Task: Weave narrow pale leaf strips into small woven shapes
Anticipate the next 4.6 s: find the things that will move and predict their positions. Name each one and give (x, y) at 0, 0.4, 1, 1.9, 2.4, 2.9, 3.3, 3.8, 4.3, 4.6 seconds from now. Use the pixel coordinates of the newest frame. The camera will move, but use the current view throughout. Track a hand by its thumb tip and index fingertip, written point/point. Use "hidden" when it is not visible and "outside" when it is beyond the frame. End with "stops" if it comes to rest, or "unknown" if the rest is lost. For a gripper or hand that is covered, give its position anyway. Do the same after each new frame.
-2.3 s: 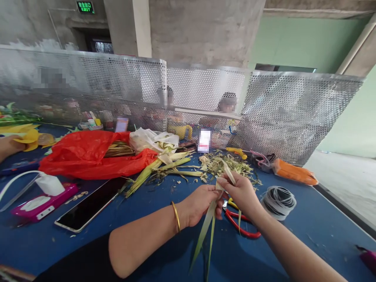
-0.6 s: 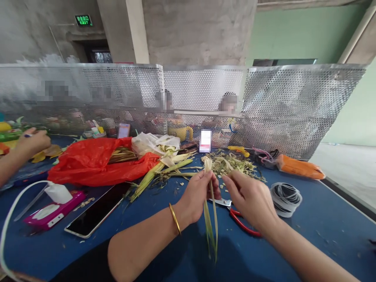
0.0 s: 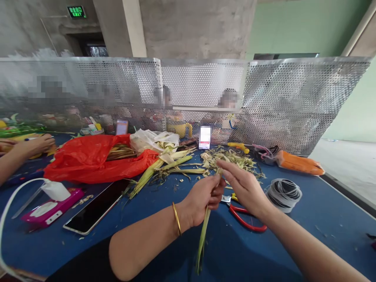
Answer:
folded bundle of pale green leaf strips: (210, 205) (210, 191) (202, 187) (163, 163) (159, 155) (148, 158) (143, 151) (167, 157) (193, 188) (191, 188)
wide pale corn husk: hidden hidden hidden hidden hidden hidden (170, 153) (188, 155) (216, 170) (213, 172)
left hand: (223, 172)/(222, 186) (210, 165)/(212, 171) (195, 166)/(194, 166) (184, 172)/(184, 170) (171, 155)/(170, 159) (168, 159)/(168, 160) (167, 150)/(165, 153) (186, 151)/(178, 156) (216, 170)/(207, 175) (212, 171)/(203, 176)
right hand: (225, 170)/(216, 160) (210, 179)/(207, 193) (203, 190)/(209, 205) (202, 221)/(208, 225) (204, 222)/(208, 225) (203, 220)/(208, 225) (203, 221)/(209, 224) (203, 216)/(208, 223) (218, 182)/(216, 187) (222, 184)/(215, 183)

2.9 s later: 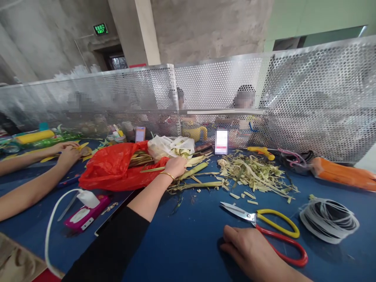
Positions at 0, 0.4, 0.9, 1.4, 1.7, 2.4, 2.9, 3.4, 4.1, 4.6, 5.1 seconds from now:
folded bundle of pale green leaf strips: (164, 167) (160, 161) (184, 170) (213, 209) (210, 207) (227, 205) (214, 202) (162, 182) (221, 190) (236, 201) (227, 191)
wide pale corn husk: hidden (186, 162) (206, 168) (237, 189) (233, 190) (251, 206) (238, 193) (180, 168) (193, 179) stops
narrow pale husk strip: hidden hidden hidden hidden hidden hidden (282, 203) (335, 181) (263, 206) (240, 210) (225, 208)
left hand: (184, 167)/(184, 169) (183, 160)/(181, 163) (204, 164)/(195, 170) (239, 189)/(229, 194) (233, 189)/(223, 194) (261, 205)/(250, 205) (233, 174)/(223, 181) (171, 155)/(164, 161) (247, 186)/(239, 186) (270, 210)/(263, 218) (249, 186)/(243, 201)
right hand: (225, 242)/(231, 249) (225, 243)/(231, 249) (224, 240)/(231, 248) (243, 207)/(240, 209) (248, 210)/(239, 205) (266, 201)/(264, 206) (304, 198)/(302, 203) (370, 177)/(364, 185) (281, 192)/(279, 196) (273, 199)/(266, 200) (277, 234)/(263, 216)

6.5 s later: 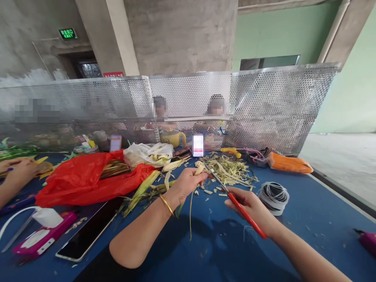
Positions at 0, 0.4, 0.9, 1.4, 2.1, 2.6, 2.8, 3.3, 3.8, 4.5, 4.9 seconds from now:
folded bundle of pale green leaf strips: (189, 186) (190, 188) (207, 218) (215, 224) (219, 231) (222, 213) (218, 204) (214, 205) (203, 189) (212, 196) (205, 195)
scissors with red and yellow handles: (234, 201) (233, 199) (226, 224) stops
narrow pale husk strip: (192, 197) (194, 200) (211, 223) (223, 231) (226, 239) hidden hidden hidden hidden hidden hidden
left hand: (210, 174)/(203, 183) (211, 168)/(213, 177) (232, 191)/(236, 203) (244, 203)/(237, 214) (241, 200)/(231, 219) (226, 181)/(221, 197) (216, 173)/(215, 184) (196, 164)/(201, 181) (174, 154)/(179, 163) (207, 196)/(206, 200) (200, 197)/(196, 206)
right hand: (222, 204)/(220, 197) (225, 198)/(228, 193) (229, 194)/(226, 195) (234, 194)/(234, 186) (233, 192)/(229, 188) (217, 204)/(219, 220) (217, 202)/(220, 218) (220, 208)/(228, 221) (224, 204)/(228, 217) (218, 199)/(219, 201) (221, 197)/(222, 201)

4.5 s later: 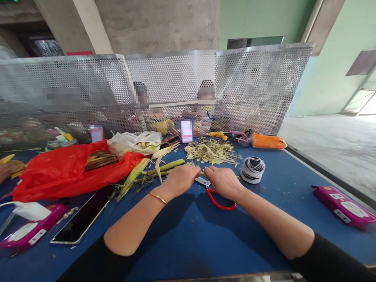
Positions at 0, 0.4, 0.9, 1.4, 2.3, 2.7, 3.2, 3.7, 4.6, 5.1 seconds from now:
folded bundle of pale green leaf strips: (201, 174) (194, 173) (200, 173) (201, 176) (182, 185) (184, 184) (187, 186) (187, 189) (186, 187) (185, 185)
scissors with red and yellow handles: (213, 191) (213, 191) (213, 191) (213, 191) (214, 190) (200, 197) stops
spool of thin wire: (253, 169) (253, 169) (253, 169) (253, 169) (253, 169) (253, 169) (253, 169) (253, 169) (226, 165) (248, 172)
left hand: (196, 174)/(196, 178) (190, 175)/(187, 183) (198, 171)/(199, 181) (201, 174)/(201, 184) (195, 169)/(196, 174) (196, 169)/(197, 173) (198, 172)/(199, 176) (198, 175)/(200, 176) (196, 173)/(196, 174) (194, 171)/(193, 172)
right hand: (206, 176)/(208, 177) (209, 174)/(210, 177) (216, 165)/(217, 171) (208, 175)/(208, 179) (221, 192)/(222, 187) (226, 177)/(221, 179) (230, 173)/(226, 173) (213, 179)/(210, 181) (220, 158)/(231, 158) (256, 171)/(243, 159)

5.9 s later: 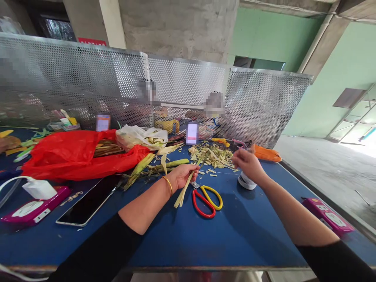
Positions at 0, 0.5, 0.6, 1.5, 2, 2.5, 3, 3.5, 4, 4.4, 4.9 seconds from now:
folded bundle of pale green leaf strips: (188, 183) (187, 181) (187, 181) (187, 180) (188, 181) (184, 180) (193, 183) (198, 179) (185, 177) (184, 168) (177, 168)
scissors with red and yellow handles: (202, 195) (202, 195) (200, 194) (242, 206) (231, 193) (230, 206) (231, 203) (231, 203) (228, 197) (227, 195) (225, 175)
left hand: (198, 167)/(198, 168) (197, 166)/(197, 167) (197, 166)/(197, 167) (198, 165)/(197, 166) (198, 166)/(199, 168) (203, 163)/(202, 169) (207, 169)/(206, 174) (207, 172)/(207, 179) (197, 162)/(197, 168) (191, 159)/(194, 166) (187, 156)/(190, 164)
right hand: (233, 158)/(229, 161) (210, 189)/(213, 186) (207, 202)/(205, 193) (247, 200)/(235, 206) (225, 185)/(224, 193) (234, 203)/(234, 204) (208, 172)/(209, 178) (216, 164)/(217, 173) (240, 207)/(228, 199) (239, 204)/(229, 198) (227, 175)/(219, 175)

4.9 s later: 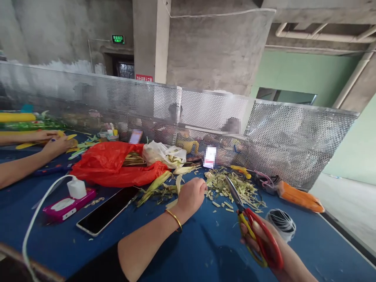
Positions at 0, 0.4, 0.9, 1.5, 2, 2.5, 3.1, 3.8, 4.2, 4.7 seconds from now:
folded bundle of pale green leaf strips: (192, 195) (190, 195) (193, 200) (193, 201) (195, 198) (200, 209) (203, 211) (205, 216) (214, 213) (214, 205)
scissors with red and yellow handles: (247, 219) (244, 216) (250, 216) (251, 218) (241, 204) (246, 237) (253, 234) stops
left hand: (203, 184)/(206, 192) (202, 184)/(203, 192) (208, 191)/(208, 199) (208, 192)/(209, 200) (208, 188)/(208, 195) (214, 193)/(216, 198) (215, 197)/(219, 200) (222, 204)/(221, 211) (217, 212)/(219, 222) (220, 200)/(221, 209)
right hand: (248, 218)/(238, 215) (256, 206)/(235, 217) (255, 207)/(237, 216) (246, 209)/(233, 216) (237, 205)/(238, 202) (232, 219)/(231, 220) (223, 202)/(225, 208) (234, 196)/(236, 204) (235, 201)/(234, 207) (226, 200)/(230, 208)

